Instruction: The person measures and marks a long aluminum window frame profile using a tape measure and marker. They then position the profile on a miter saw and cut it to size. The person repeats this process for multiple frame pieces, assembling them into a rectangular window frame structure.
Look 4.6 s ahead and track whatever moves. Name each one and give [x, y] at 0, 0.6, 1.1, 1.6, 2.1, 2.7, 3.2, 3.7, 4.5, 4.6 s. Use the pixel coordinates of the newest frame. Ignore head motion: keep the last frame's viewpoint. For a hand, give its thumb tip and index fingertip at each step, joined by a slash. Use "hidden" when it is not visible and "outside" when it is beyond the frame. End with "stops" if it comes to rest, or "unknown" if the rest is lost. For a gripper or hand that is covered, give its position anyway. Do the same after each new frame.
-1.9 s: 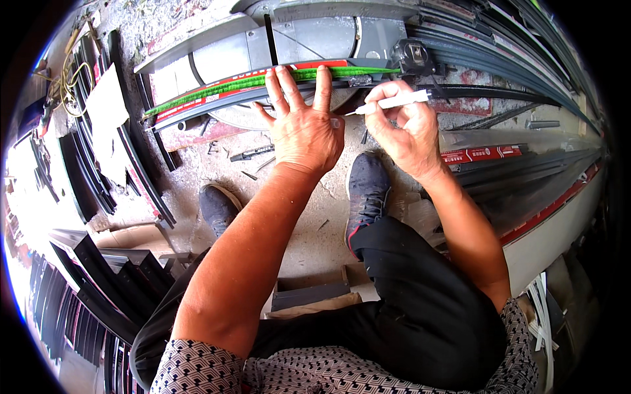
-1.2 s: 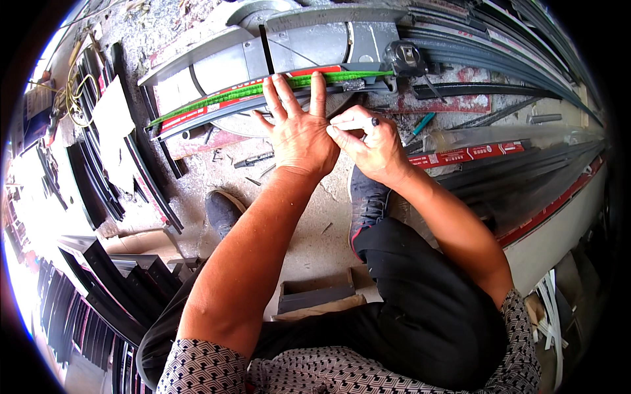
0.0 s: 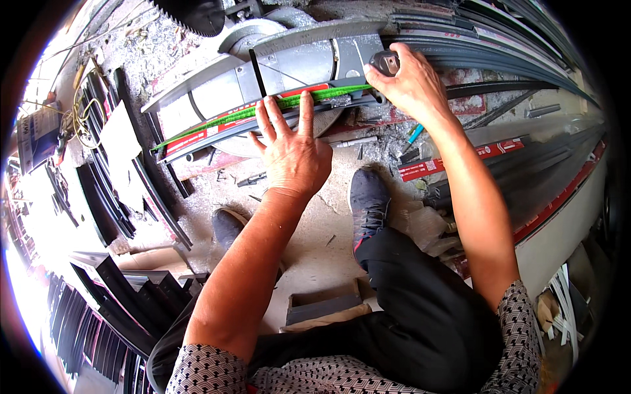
black tape measure with green blade: [385, 64] [394, 84] [371, 164] [363, 156] [215, 235] stops
dark aluminum profile with red film: [254, 115] [254, 116] [264, 112] [269, 115] [323, 128] [359, 12] [360, 6] [364, 21] [344, 11] [324, 16]
left hand: [317, 142]/[304, 93] [301, 144]/[282, 108] [222, 150]/[221, 109] [220, 142]/[225, 121] [282, 166]/[286, 124] [367, 60]/[340, 32] [366, 60]/[337, 32] [352, 71]/[322, 40] [357, 63]/[315, 27] [347, 65]/[307, 35]
right hand: [368, 69]/[397, 48] [375, 90]/[409, 59] [360, 169]/[379, 146] [347, 157]/[356, 142] [401, 92]/[370, 80] unknown

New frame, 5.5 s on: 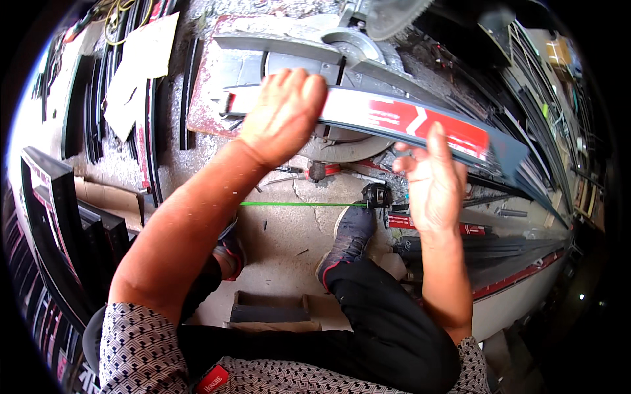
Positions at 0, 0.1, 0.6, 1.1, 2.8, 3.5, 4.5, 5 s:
dark aluminum profile with red film: [370, 113] [348, 111] [301, 95] [305, 99] [301, 79] [304, 71] stops
miter saw head with blue handle: [399, 14] [399, 14] [399, 14] [399, 14] [399, 14] [399, 14] [399, 14] [378, 7]
left hand: [308, 101]/[315, 91] [281, 98]/[288, 87] [238, 87]/[243, 73] [233, 101]/[241, 78] [248, 71]/[212, 72] [251, 62]/[226, 53] [254, 65]/[232, 51] [257, 65]/[233, 48]
right hand: [441, 132]/[426, 117] [415, 128]/[398, 117] [411, 119]/[397, 120] [396, 121]/[385, 121] [381, 100]/[378, 109] [380, 92]/[381, 107] [478, 70]/[473, 73] unknown

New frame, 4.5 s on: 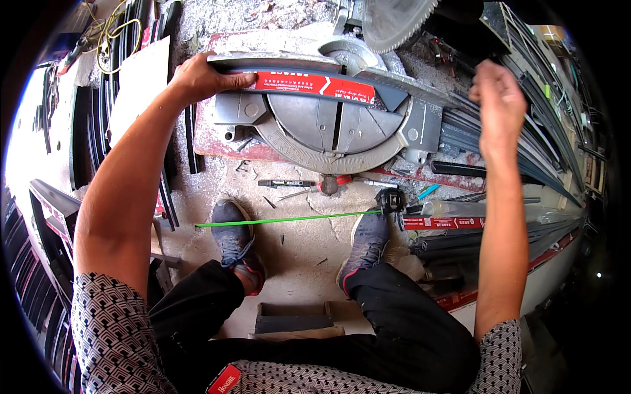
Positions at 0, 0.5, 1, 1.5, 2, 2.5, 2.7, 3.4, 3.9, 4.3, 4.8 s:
dark aluminum profile with red film: [306, 85] [305, 84] [305, 82] [296, 81] [294, 82] [296, 81] [290, 80] stops
miter saw head with blue handle: [402, 18] [403, 31] [403, 52] [402, 89] stops
left hand: [252, 84]/[229, 70] [255, 84]/[228, 67] [263, 82]/[228, 67] [259, 84]/[221, 65] [257, 83]/[221, 68] [259, 85]/[221, 68] [249, 94]/[215, 68] [208, 93]/[207, 77] [206, 89]/[207, 77] stops

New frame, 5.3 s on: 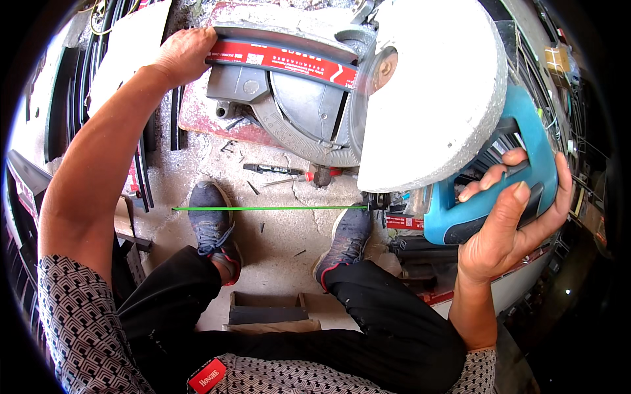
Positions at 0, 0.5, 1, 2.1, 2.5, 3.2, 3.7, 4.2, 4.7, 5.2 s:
dark aluminum profile with red film: [290, 60] [289, 59] [288, 59] [289, 62] [270, 63] [257, 60] stops
miter saw head with blue handle: [441, 101] [443, 100] [441, 100] [461, 103] [482, 118] [474, 120] [466, 121] [456, 122] [441, 120] [439, 124]
left hand: [200, 59]/[205, 44] [202, 58]/[205, 45] [201, 58]/[206, 44] [198, 60]/[203, 46] [192, 61]/[198, 47] [188, 61]/[194, 46] stops
right hand: [521, 186]/[558, 151] [530, 182]/[561, 144] [527, 179]/[559, 144] [513, 184]/[553, 151] [492, 177]/[535, 146] [487, 174]/[536, 148] [476, 178]/[526, 154] [462, 183]/[518, 164] [443, 188]/[494, 166] [441, 189]/[495, 175]

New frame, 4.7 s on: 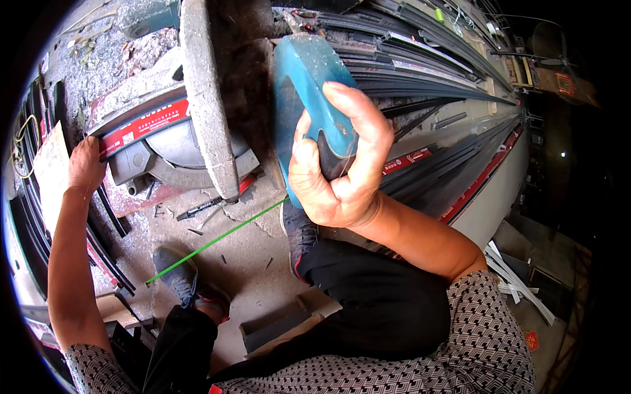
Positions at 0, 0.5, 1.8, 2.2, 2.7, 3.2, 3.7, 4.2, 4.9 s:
dark aluminum profile with red film: [146, 125] [144, 125] [157, 135] [152, 184] [135, 237] [147, 274] [159, 281] [155, 304] outside
short profile offcut with red film: hidden hidden [254, 116] [254, 116] [254, 116] [250, 122] [333, 168] hidden hidden
miter saw head with blue handle: [245, 97] [244, 101] [190, 12] [184, 5] outside stops
left hand: [95, 160]/[94, 147] [96, 160]/[94, 147] [109, 183]/[102, 172] [117, 233]/[105, 224] [104, 293]/[93, 285] [119, 338]/[103, 327] [141, 357]/[118, 350] [153, 384]/[131, 382] [127, 367]/[117, 368]

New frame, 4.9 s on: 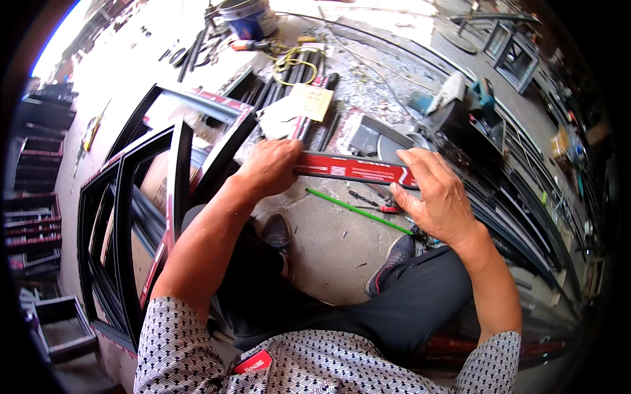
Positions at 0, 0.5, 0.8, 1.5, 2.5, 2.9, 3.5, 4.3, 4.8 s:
dark aluminum profile with red film: [345, 167] [310, 161] [315, 157] [311, 132] [242, 112] [178, 127] [158, 148] stops
narrow dark gray aluminum strip: hidden hidden hidden [311, 113] [324, 108] [331, 123] [323, 147] [316, 152] [317, 152]
left hand: [289, 167]/[288, 158] [283, 162]/[288, 155] [296, 151]/[288, 134] [314, 125]/[317, 134] [239, 99]/[250, 104] [164, 123]/[169, 123] [143, 149]/[145, 148] stops
right hand: [398, 189]/[405, 155] [334, 184]/[337, 159] [328, 169]/[337, 177] [330, 147]/[327, 162] [320, 133]/[325, 138] [327, 144]/[334, 153] [323, 170]/[333, 176] [316, 173]/[325, 177] [317, 173]/[326, 178]

